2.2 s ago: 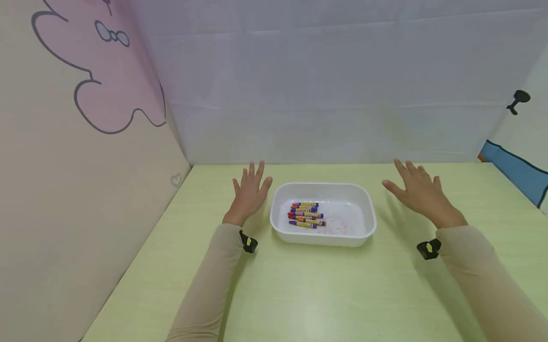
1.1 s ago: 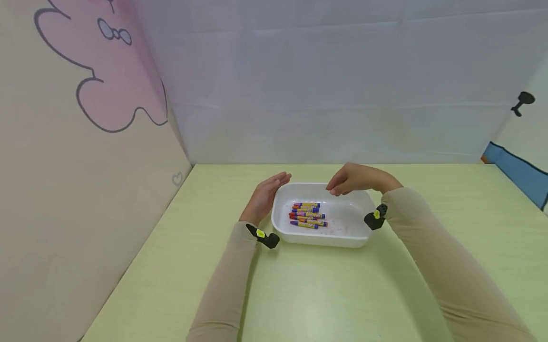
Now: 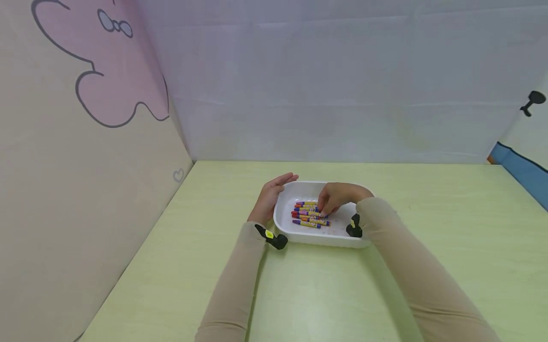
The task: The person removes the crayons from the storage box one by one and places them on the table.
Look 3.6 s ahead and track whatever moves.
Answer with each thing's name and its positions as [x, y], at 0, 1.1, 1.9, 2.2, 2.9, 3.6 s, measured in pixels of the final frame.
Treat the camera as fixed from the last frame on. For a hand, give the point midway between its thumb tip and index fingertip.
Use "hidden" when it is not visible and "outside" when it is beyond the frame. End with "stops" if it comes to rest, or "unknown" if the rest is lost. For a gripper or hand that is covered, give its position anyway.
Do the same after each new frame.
pink crayon: [313, 214] [314, 210] [344, 188] [363, 182] [396, 191] [396, 201]
right hand: [321, 214] [324, 212] [350, 191] [369, 186] [401, 196] [401, 205]

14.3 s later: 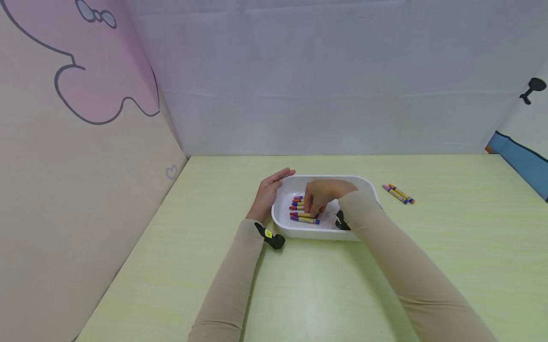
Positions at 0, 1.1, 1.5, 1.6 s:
dark red crayon: [304, 215] [338, 180] [365, 169] [371, 169]
right hand: [308, 215] [343, 183] [369, 173] [375, 172]

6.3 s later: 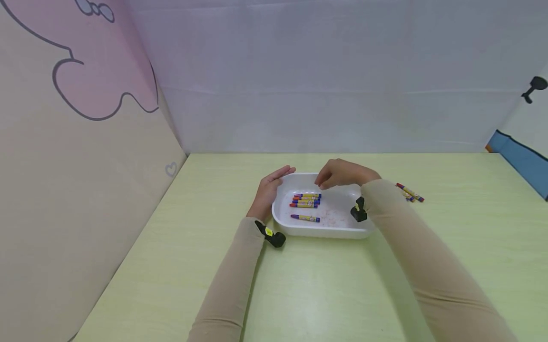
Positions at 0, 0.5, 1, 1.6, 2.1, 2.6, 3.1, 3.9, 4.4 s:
light purple crayon: [307, 196] [307, 196] [308, 196] [310, 197] [313, 194] [324, 182] [353, 175] [394, 178] [407, 184]
right hand: [318, 187] [312, 194] [310, 198] [311, 199] [314, 197] [326, 184] [354, 176] [395, 179] [410, 185]

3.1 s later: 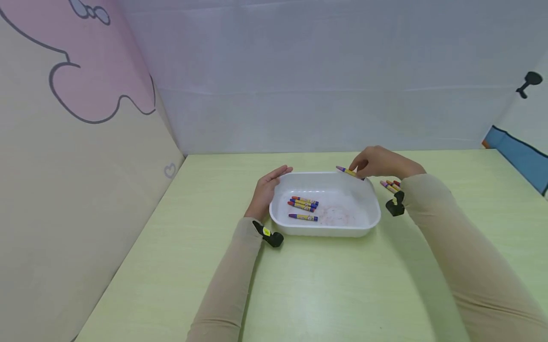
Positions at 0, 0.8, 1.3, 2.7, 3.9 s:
light purple crayon: [350, 173] [391, 175] [404, 181] [414, 188] hidden
right hand: [352, 174] [392, 177] [407, 182] [414, 180] [351, 162]

